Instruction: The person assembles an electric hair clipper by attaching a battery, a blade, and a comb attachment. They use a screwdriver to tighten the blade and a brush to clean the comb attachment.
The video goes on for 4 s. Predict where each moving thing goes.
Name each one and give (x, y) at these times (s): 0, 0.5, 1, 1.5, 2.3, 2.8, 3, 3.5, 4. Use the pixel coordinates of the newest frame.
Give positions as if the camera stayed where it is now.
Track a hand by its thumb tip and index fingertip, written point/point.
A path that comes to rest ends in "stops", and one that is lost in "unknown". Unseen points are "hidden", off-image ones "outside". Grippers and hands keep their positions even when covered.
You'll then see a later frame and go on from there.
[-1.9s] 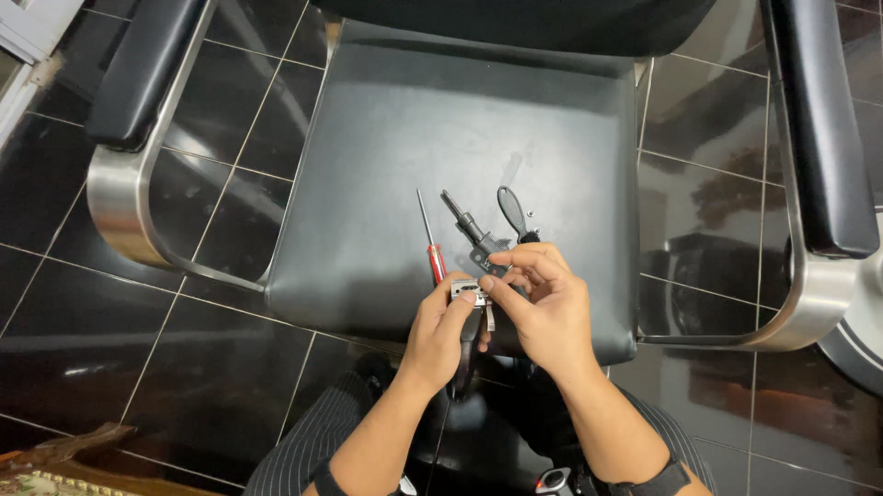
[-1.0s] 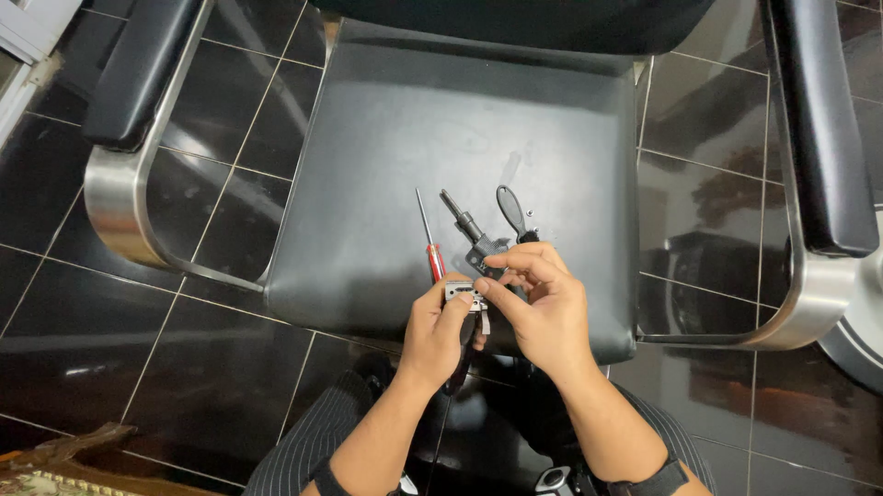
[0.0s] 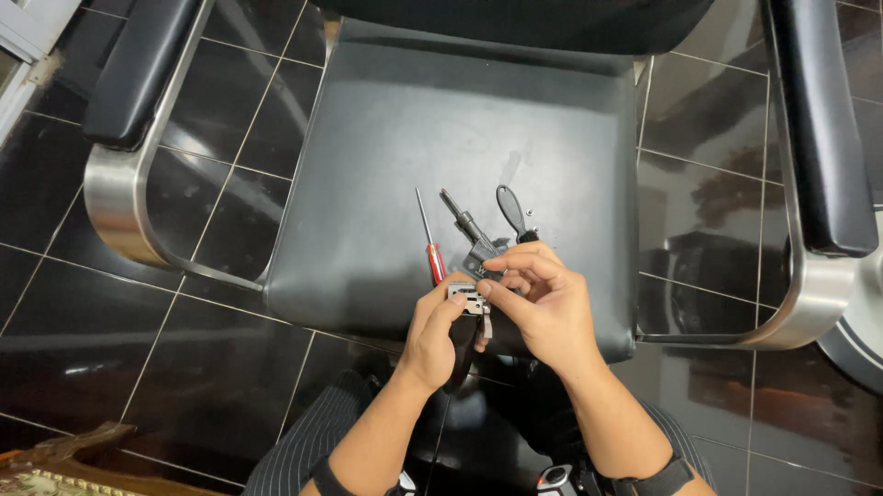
dark metal clipper blade: (481, 260) (481, 258) (487, 262) (468, 289) stops
right hand: (484, 288)/(487, 267) (485, 284)/(486, 264) (502, 276)/(498, 262) (489, 293)/(505, 260) (480, 299)/(494, 276) (481, 303)/(482, 284) stops

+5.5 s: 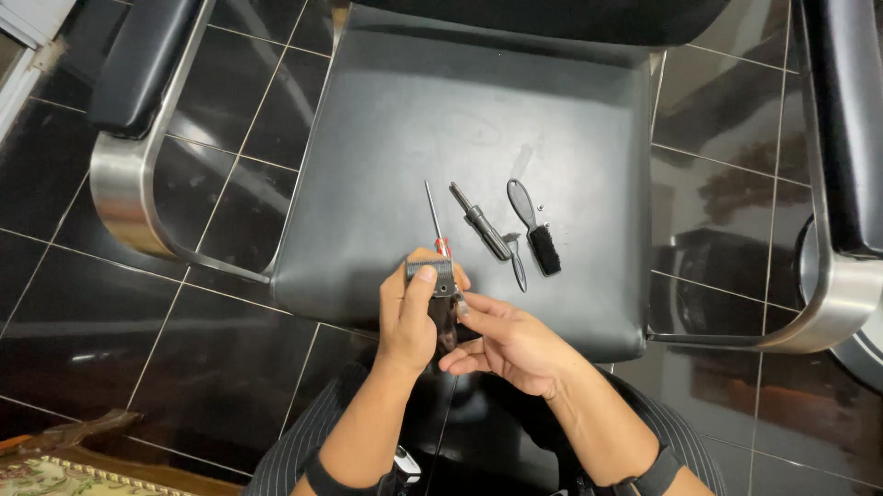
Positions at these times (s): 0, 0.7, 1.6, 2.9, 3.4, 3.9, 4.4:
black electric hair clipper: (440, 311) (462, 322) (466, 321) (466, 320) (469, 318) stops
dark metal clipper blade: (432, 277) (458, 295) (485, 284) hidden hidden hidden hidden
left hand: (425, 268)/(453, 280) (457, 291)/(465, 287) (460, 294)/(485, 293) (456, 285)/(481, 288) (461, 279)/(487, 291) stops
right hand: (464, 305)/(435, 304) (492, 307)/(488, 272) (496, 295)/(494, 279) (488, 287)/(489, 287) stops

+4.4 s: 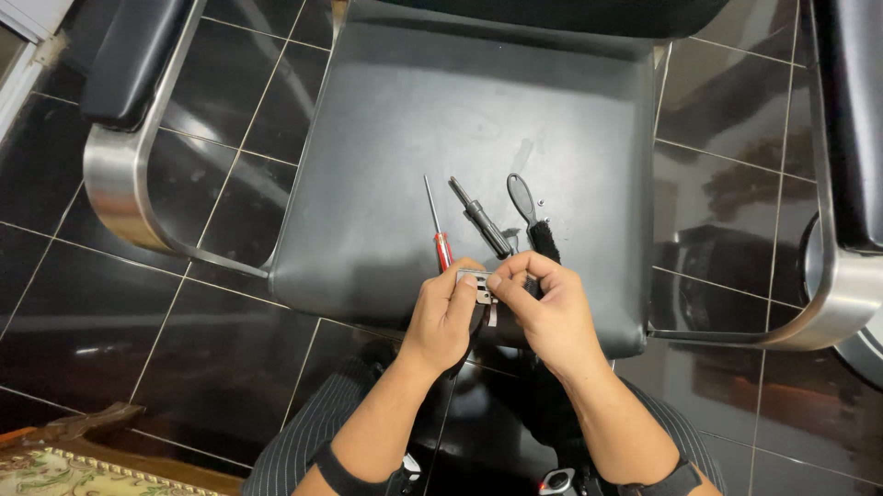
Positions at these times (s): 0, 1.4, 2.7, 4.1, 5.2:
dark metal clipper blade: hidden (495, 272) (480, 279) (470, 283) (461, 278)
small silver screw: (546, 219) (546, 219) (546, 219) (549, 222) (469, 289)
left hand: (469, 274)/(486, 285) (450, 268)/(484, 282) (477, 276)/(483, 286) (470, 273)/(482, 285) (460, 269)/(470, 279)
right hand: (492, 280)/(496, 287) (507, 287)/(511, 256) (496, 292)/(511, 266) (552, 229)/(552, 218) (489, 308)/(472, 288)

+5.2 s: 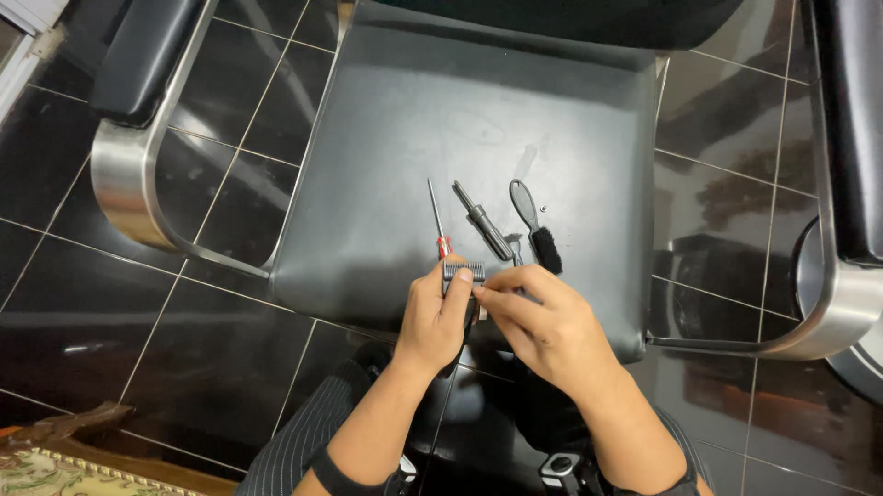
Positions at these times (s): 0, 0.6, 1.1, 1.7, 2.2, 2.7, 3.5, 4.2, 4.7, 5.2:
black screwdriver: (480, 218) (480, 218) (479, 222) (548, 292) (537, 290) (515, 296) (521, 294) (516, 296) (519, 297) (525, 293)
right hand: (494, 309)/(477, 288) (489, 298)/(489, 274) (495, 246)/(506, 231) (584, 288)/(587, 271) (560, 283)/(569, 268) (532, 293)/(541, 267) (543, 285)/(547, 260) (538, 288)/(542, 263) (530, 283)/(554, 265) (540, 281)/(562, 255)

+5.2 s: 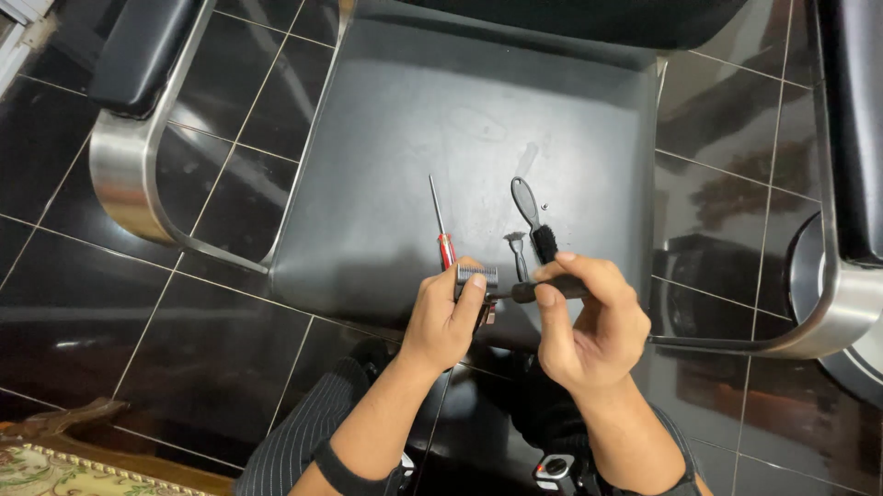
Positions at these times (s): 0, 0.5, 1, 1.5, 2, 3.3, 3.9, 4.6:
black electric hair clipper: (483, 310) (482, 310) (460, 309) (463, 311) (465, 308) (488, 315) stops
dark metal clipper blade: (477, 281) (478, 281) (457, 280) (458, 282) (461, 278) (488, 290) (482, 285) (480, 284)
black screwdriver: (531, 291) (557, 300) (526, 302) (519, 306) (537, 293) (535, 295) (537, 292) (531, 289)
left hand: (482, 274)/(488, 286) (481, 275)/(485, 291) (457, 272)/(468, 274) (460, 273)/(470, 280) (461, 268)/(475, 275) (492, 281)/(496, 298) (485, 275)/(488, 291) (483, 274)/(486, 294)
right hand: (545, 279)/(569, 252) (592, 298)/(613, 275) (486, 315)/(495, 291) (479, 320)/(496, 302) (508, 290)/(510, 280) (555, 279)/(582, 287) (521, 284)/(548, 249) (538, 278)/(565, 248)

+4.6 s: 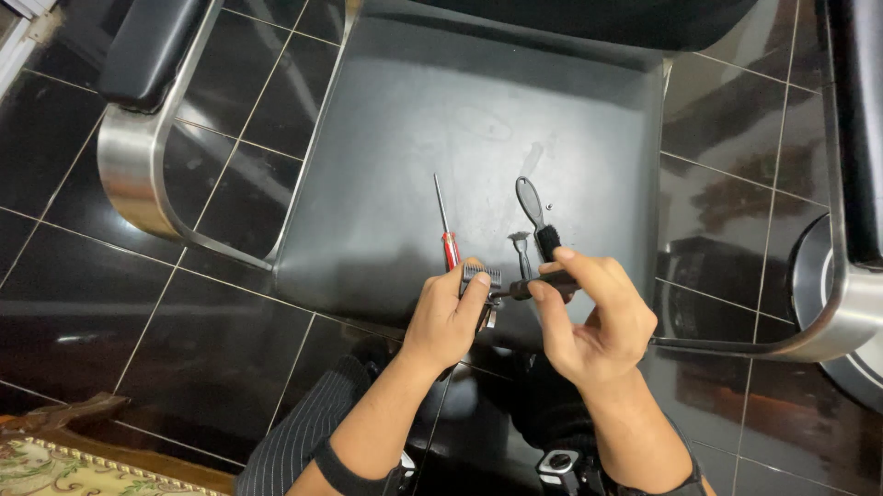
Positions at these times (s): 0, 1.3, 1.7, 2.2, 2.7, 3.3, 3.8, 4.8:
black electric hair clipper: (484, 310) (466, 316) (470, 313) stops
black screwdriver: (533, 288) hidden (551, 286) (531, 292) (531, 291) (528, 294) (527, 298) (534, 284)
small silver screw: (549, 207) (554, 215) (496, 270) (475, 292) stops
left hand: (484, 272)/(487, 292) (434, 264)/(484, 295) (439, 266)/(488, 287) (454, 267)/(495, 284) (468, 285)/(489, 283) stops
right hand: (540, 277)/(567, 247) (557, 216)/(561, 213) (507, 274)/(501, 268) (480, 301)/(485, 290) (480, 293)/(482, 288) (480, 297)/(481, 287) (486, 297)/(480, 285) (565, 265)/(570, 264)

